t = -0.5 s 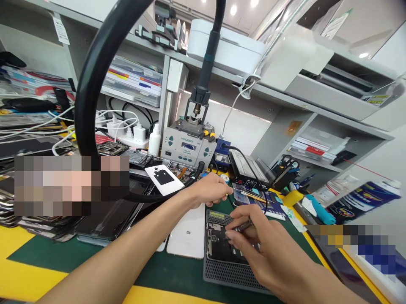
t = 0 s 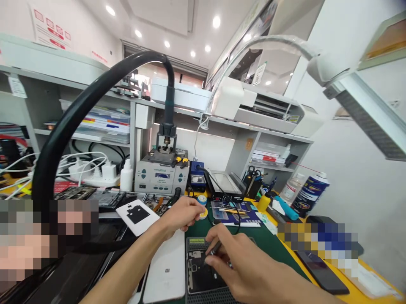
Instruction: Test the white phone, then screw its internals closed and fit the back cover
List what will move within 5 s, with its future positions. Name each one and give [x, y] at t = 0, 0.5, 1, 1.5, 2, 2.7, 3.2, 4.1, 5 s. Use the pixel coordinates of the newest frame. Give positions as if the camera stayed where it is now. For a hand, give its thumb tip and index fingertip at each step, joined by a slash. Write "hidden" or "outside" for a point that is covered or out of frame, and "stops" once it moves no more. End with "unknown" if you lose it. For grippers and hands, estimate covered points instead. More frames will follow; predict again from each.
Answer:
small precision screwdriver: [214, 247] [279, 195] [233, 211] [226, 210] [233, 210] stops
white phone back cover: [138, 216] [138, 216] [138, 216] [138, 216] [138, 216] [142, 213] [196, 272] [219, 234] [223, 255]
left hand: [207, 208]/[206, 211] [207, 202]/[199, 209] [208, 201]/[199, 209] [208, 198]/[197, 206] [169, 226]/[161, 225] [147, 226]/[142, 235] [224, 222]/[218, 231] [253, 228]/[239, 203] [231, 277]/[229, 242]
right hand: [213, 261]/[207, 248] [272, 189]/[275, 188] [233, 212]/[230, 206] [233, 221]/[231, 212] [248, 217]/[243, 215] [260, 214]/[254, 211] [258, 246]/[241, 237] [249, 237]/[247, 243] [248, 276]/[233, 243]

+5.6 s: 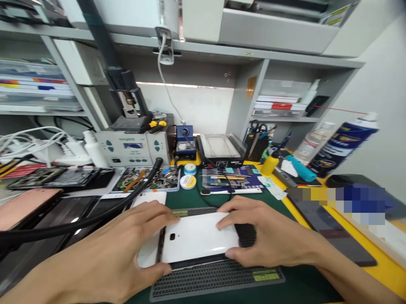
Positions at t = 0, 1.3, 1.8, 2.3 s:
white phone back cover: [200, 236] [192, 243] stops
left hand: [165, 265]/[181, 224] [153, 275]/[164, 241] unknown

